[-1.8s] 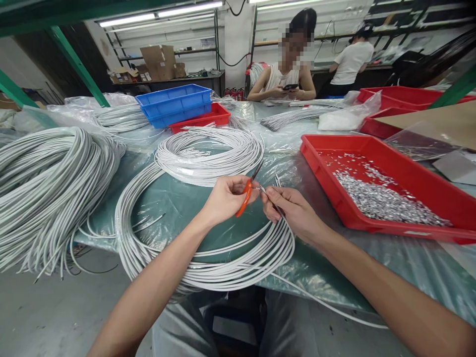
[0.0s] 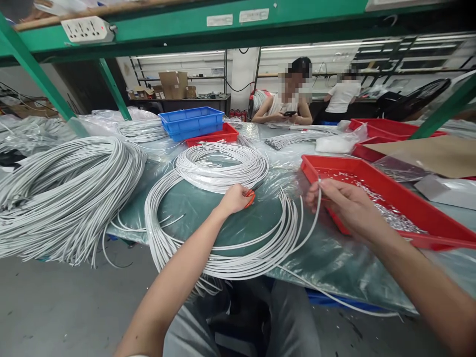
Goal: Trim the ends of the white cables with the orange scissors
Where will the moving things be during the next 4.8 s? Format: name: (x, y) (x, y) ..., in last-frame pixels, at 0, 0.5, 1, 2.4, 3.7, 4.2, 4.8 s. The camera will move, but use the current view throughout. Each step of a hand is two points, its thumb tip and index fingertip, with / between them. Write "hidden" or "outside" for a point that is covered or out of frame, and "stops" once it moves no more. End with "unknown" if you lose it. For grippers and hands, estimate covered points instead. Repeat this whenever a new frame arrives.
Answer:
orange-handled scissors: (250, 197) (251, 199) (250, 197) (250, 198) (251, 195) (254, 197) (266, 189)
white cable: (306, 238) (335, 270) (323, 269) (279, 274) (316, 262) stops
left hand: (252, 199)/(246, 204) (252, 200)/(246, 204) (251, 199)/(249, 204) (250, 199)/(247, 203) (251, 195)/(247, 199) (256, 197)/(250, 201) (271, 190)/(269, 192)
right hand: (318, 181)/(312, 193) (380, 244)/(386, 238) (369, 266)/(368, 267) (295, 274)/(321, 287) (276, 193)/(276, 208) (282, 198)/(282, 203) (282, 194)/(278, 199)

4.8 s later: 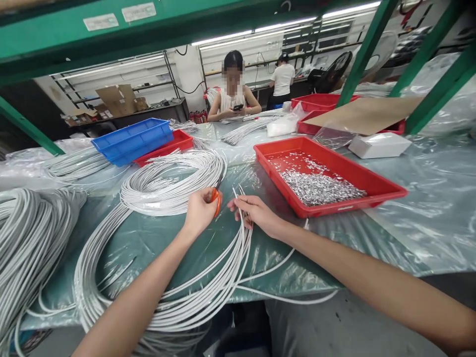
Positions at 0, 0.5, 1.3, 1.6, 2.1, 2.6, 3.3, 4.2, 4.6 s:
orange-handled scissors: (216, 199) (222, 211) (220, 213) (219, 216) (218, 217) (217, 218) (216, 221) (217, 212) (218, 216)
white cable: (242, 238) (249, 244) stops
left hand: (221, 199)/(220, 202) (220, 217)/(217, 220) (218, 221)/(217, 226) (217, 223)/(219, 227) (217, 223)/(222, 228) (217, 225)/(223, 229) (219, 227)/(223, 230) (221, 219)/(220, 222) (219, 223)/(219, 228)
right hand: (231, 201)/(230, 208) (235, 195)/(232, 206) (231, 203)/(244, 218) (233, 207)/(237, 215) (232, 207)/(237, 216) (233, 202)/(231, 214) (231, 205)/(241, 217) (230, 204)/(236, 217) (230, 206)/(245, 220)

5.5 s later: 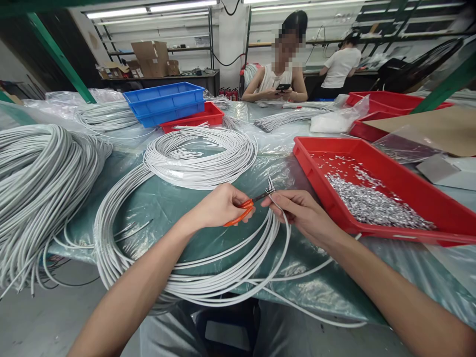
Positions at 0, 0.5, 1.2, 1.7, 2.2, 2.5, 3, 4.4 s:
orange-handled scissors: (246, 206) (247, 207) (248, 199) (252, 199) (253, 200) (251, 199) (252, 200) (247, 200)
white cable: (287, 243) (289, 241) (285, 242) (283, 246) (283, 248) (281, 249) (282, 249) (286, 253)
left hand: (247, 214)/(251, 220) (248, 216)/(253, 221) (263, 208)/(255, 210) (276, 210)/(264, 205) (266, 209)/(260, 207) (268, 208)/(260, 205) (267, 211)/(257, 207) (262, 210)/(258, 208)
right hand: (270, 194)/(264, 208) (271, 195)/(280, 214) (270, 196)/(272, 208) (263, 204)/(268, 213) (262, 205)/(269, 215) (262, 204)/(270, 217) (260, 206)/(270, 217) (263, 207)/(260, 211)

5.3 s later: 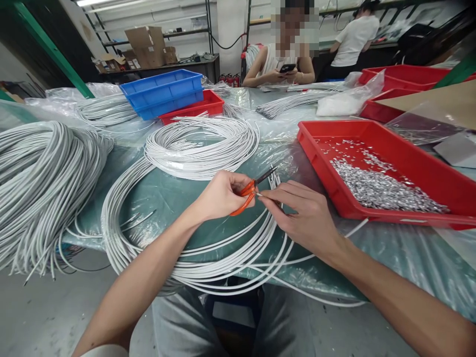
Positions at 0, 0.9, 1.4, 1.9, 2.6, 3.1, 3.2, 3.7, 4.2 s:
left hand: (253, 202)/(254, 200) (253, 202)/(254, 202) (259, 200)/(258, 196) (267, 198)/(262, 194) (265, 194)/(260, 192) (265, 194)/(261, 192) (263, 194)/(260, 193) (263, 196)/(255, 193) (267, 192)/(258, 192)

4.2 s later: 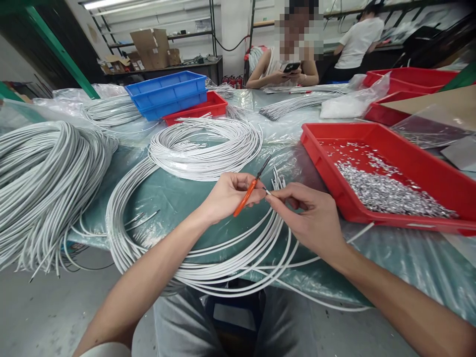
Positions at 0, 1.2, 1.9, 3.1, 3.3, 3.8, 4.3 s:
orange-handled scissors: (251, 188) (253, 193) (253, 198) stops
white cable: (289, 242) (299, 239) stops
left hand: (272, 194)/(262, 194) (255, 200)/(252, 205) (258, 207)/(259, 213) (253, 204)/(256, 211) stops
right hand: (269, 196)/(269, 203) (276, 186)/(274, 187) (276, 188)/(275, 192) (274, 188)/(274, 193) (275, 188)/(275, 193) stops

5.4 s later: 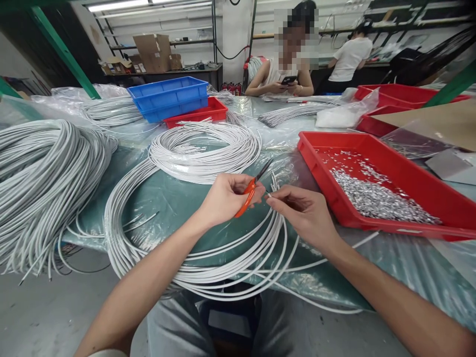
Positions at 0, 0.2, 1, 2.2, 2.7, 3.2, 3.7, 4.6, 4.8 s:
orange-handled scissors: (251, 189) (251, 189) (250, 190) (258, 193) (260, 196) (260, 197) (255, 196) (248, 198) (248, 198)
left hand: (270, 196)/(261, 197) (272, 197)/(262, 197) (273, 196)/(259, 205) (260, 199)/(258, 200) (257, 203)/(256, 204) (258, 203)/(253, 205) (252, 202)/(245, 204) (243, 203)/(237, 206) (241, 203)/(235, 206)
right hand: (267, 199)/(270, 205) (265, 203)/(266, 207) (265, 206)/(268, 205) (263, 203)/(264, 195) (262, 203)/(266, 199) (262, 203)/(265, 198) (265, 201)/(265, 187) (266, 198)/(269, 189) (265, 199)/(269, 191)

